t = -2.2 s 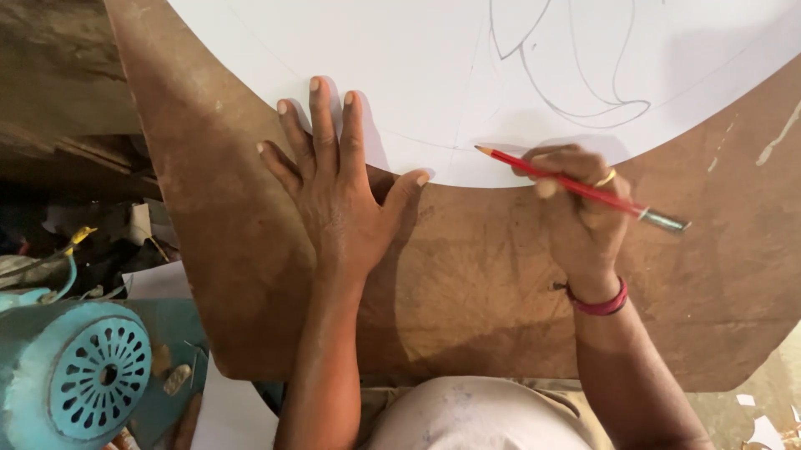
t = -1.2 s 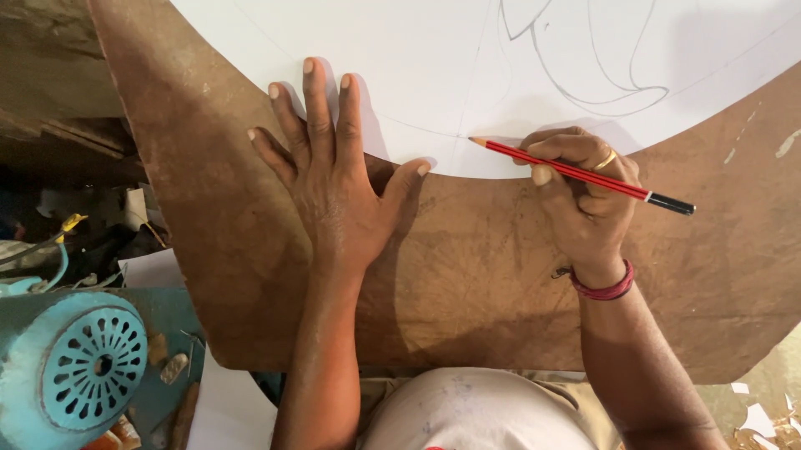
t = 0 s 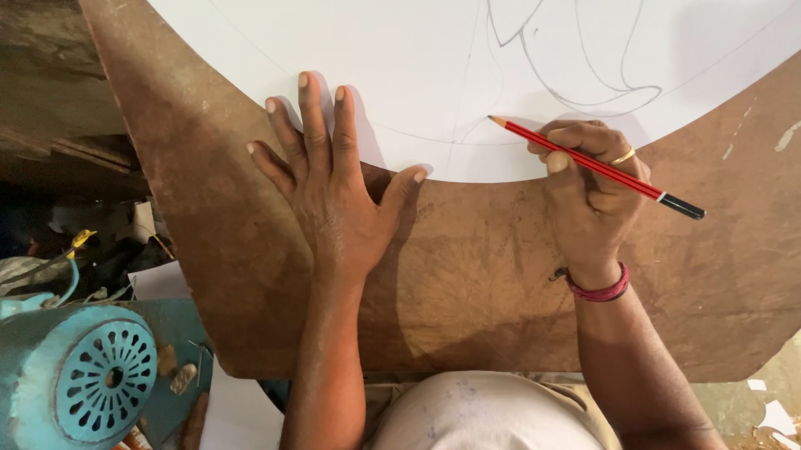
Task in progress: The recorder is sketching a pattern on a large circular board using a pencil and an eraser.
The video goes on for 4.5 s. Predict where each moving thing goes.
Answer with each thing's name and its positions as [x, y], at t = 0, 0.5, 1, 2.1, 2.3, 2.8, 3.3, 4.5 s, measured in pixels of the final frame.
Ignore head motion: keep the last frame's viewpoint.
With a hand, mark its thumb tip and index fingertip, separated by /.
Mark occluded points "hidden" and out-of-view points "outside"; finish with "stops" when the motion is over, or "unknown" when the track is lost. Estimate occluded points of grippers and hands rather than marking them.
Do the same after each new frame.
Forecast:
red pencil with black end: [597, 166] [604, 161] [613, 135] [619, 93] [617, 93] [616, 94] [610, 99] [588, 136]
large white circular board: [479, 58] [483, 35] [536, 29] [591, 81] stops
left hand: [429, 169]/[342, 94] [410, 166]/[288, 116] [374, 128]/[269, 23] [436, 178]/[359, 99] [438, 176]/[360, 100] [439, 174]/[362, 98] stops
right hand: [549, 147]/[552, 148] [571, 145]/[573, 138] [571, 116]/[574, 111] [582, 69]/[580, 74] [578, 71]/[574, 75] [577, 73]/[574, 77] [566, 81]/[566, 87] [540, 121]/[543, 120]

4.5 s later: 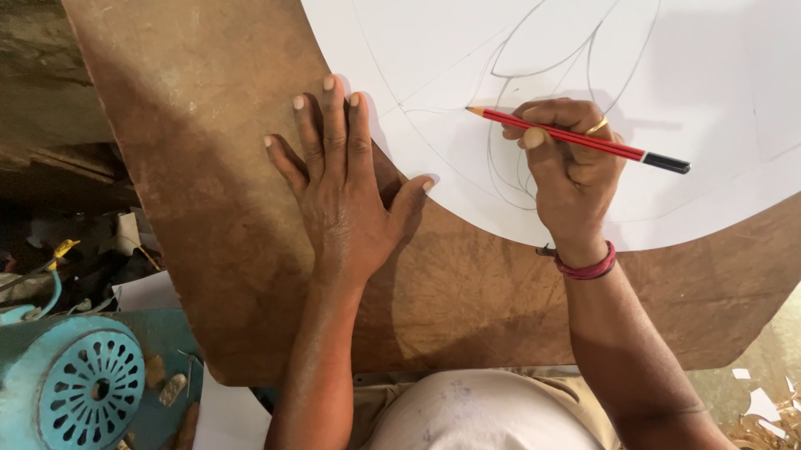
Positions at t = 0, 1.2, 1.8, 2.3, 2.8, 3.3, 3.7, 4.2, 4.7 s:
red pencil with black end: [578, 139] [545, 141] [527, 135] [529, 138] [564, 243] [586, 240] [682, 142] [558, 165] hidden
large white circular board: [581, 87] [581, 87] [581, 87] [581, 87] [599, 79] [638, 46] outside [484, 95] [484, 95]
left hand: [435, 176]/[351, 98] [439, 176]/[351, 98] [439, 176]/[351, 99] [437, 175]/[351, 100] [435, 181]/[359, 98] [453, 196]/[374, 112] [472, 232]/[406, 162] [481, 245]/[430, 178] [204, 339]/[197, 328]
right hand: [531, 124]/[533, 123] [499, 130]/[501, 125] [483, 126]/[480, 120] [486, 131]/[482, 119] [524, 249]/[545, 216] [568, 237]/[574, 214] [635, 152]/[655, 125] [537, 174]/[536, 150] unknown

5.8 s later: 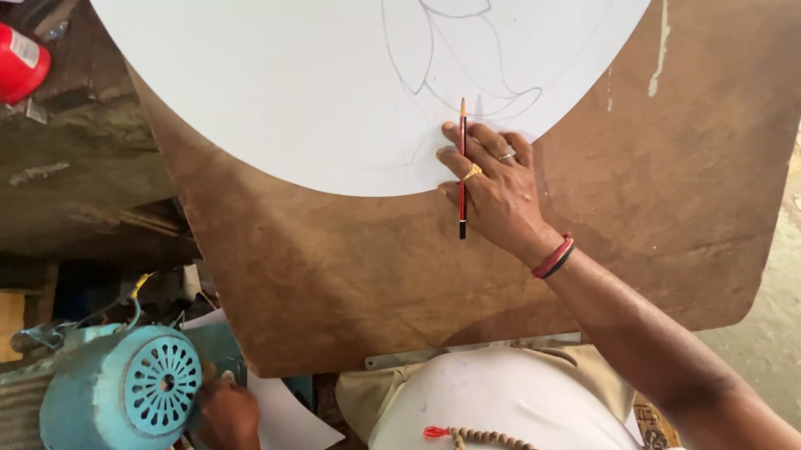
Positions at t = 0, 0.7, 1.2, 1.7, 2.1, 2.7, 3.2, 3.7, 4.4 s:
worn beige eraser: [227, 379] [283, 218] [376, 83] [386, 86] [402, 108] [384, 82] [408, 105] [423, 123] [402, 147]
left hand: [234, 381]/[218, 379] [273, 234]/[256, 214] [376, 92]/[369, 62] [390, 99]/[380, 72] [406, 121]/[396, 103] [384, 95]/[374, 75] [408, 119]/[397, 101] [417, 138]/[410, 117] [399, 167]/[396, 149]

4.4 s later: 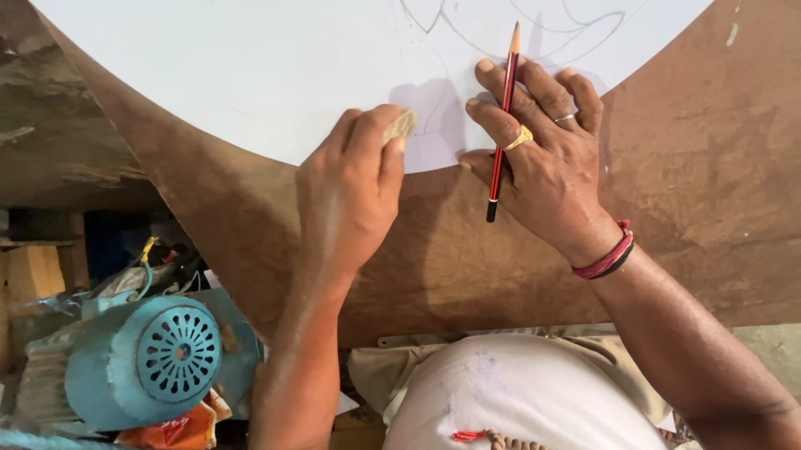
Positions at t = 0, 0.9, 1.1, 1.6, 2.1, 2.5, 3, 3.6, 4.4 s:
red pencil with black end: [503, 122] [499, 134] [500, 136] [495, 126] [417, 152] [440, 138] [450, 139] [491, 96] [572, 57]
large white circular board: [373, 58] [373, 58] [373, 58] [373, 58] [373, 58] [373, 58] [373, 58] [373, 58] outside
worn beige eraser: [399, 125] [212, 240] [225, 320] [260, 322] [253, 318] [257, 319] [253, 318] [246, 322] [234, 333]
left hand: [406, 139]/[402, 116] [225, 252]/[210, 237] [225, 327]/[210, 321] [255, 332]/[251, 329] [254, 329]/[237, 327] [263, 325]/[241, 326] [258, 326]/[251, 333] [257, 331]/[234, 332] [386, 175]/[308, 142]
right hand: [456, 157]/[481, 112] [459, 165]/[473, 119] [460, 163]/[474, 115] [460, 152]/[469, 95] [411, 194]/[382, 135] [409, 186]/[396, 132] [413, 174]/[403, 126] [444, 131]/[440, 74] [527, 60]/[519, 40]

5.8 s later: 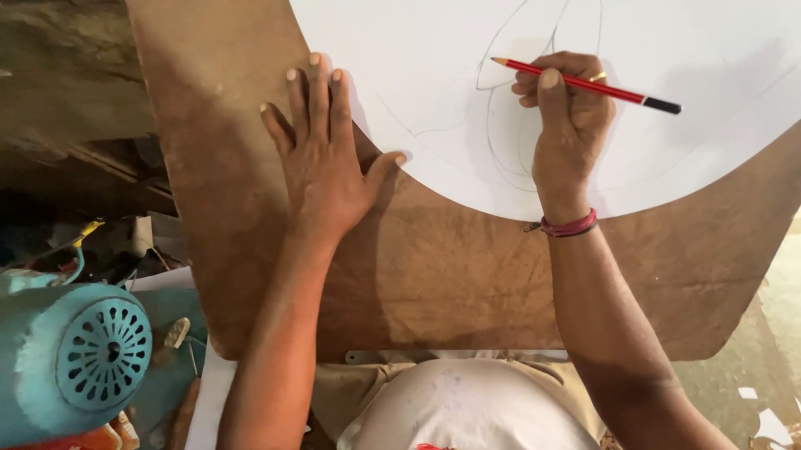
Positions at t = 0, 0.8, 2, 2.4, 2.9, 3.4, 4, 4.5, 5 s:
red pencil with black end: [586, 84] [579, 85] [581, 86] [583, 83] [582, 87] [583, 90] [582, 86] [585, 87] [579, 103]
right hand: [550, 70]/[544, 65] [540, 71]/[535, 67] [541, 72]/[536, 67] [545, 70]/[540, 66] [540, 76]/[534, 79] [540, 84]/[531, 89] [538, 79]/[530, 81] [545, 75]/[537, 77] [536, 98]/[530, 98]

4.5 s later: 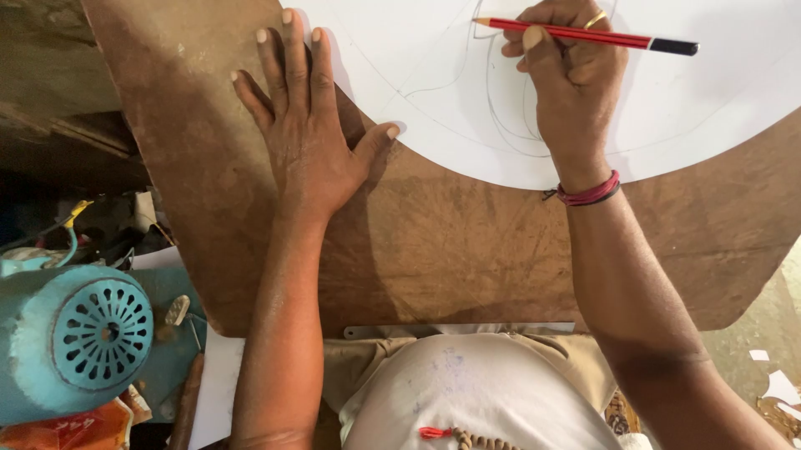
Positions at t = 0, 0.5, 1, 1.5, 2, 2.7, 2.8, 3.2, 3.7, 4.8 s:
red pencil with black end: [586, 35] [579, 55] [574, 70] [568, 80] [576, 105] [577, 188] [582, 191] [671, 126] [603, 105] [597, 39]
large white circular board: [563, 63] [563, 63] [563, 63] [563, 63] [563, 63] [554, 44] [556, 43] [523, 7] [430, 10] [445, 61]
left hand: [404, 127]/[316, 37] [401, 129]/[315, 37] [400, 129]/[311, 35] [401, 127]/[310, 33] [403, 127]/[313, 34] [410, 135]/[325, 44] [412, 136]/[329, 47] [439, 168]/[374, 90] [486, 162]/[447, 70] [463, 165]/[405, 68]
right hand: [541, 24]/[532, 28] [532, 52]/[525, 53] [526, 66]/[519, 65] [519, 79]/[515, 75] [532, 94]/[529, 83] [548, 190]/[560, 158] [558, 188]/[565, 161] [635, 127]/[645, 108] [549, 115]/[589, 71] [545, 28]/[538, 31]

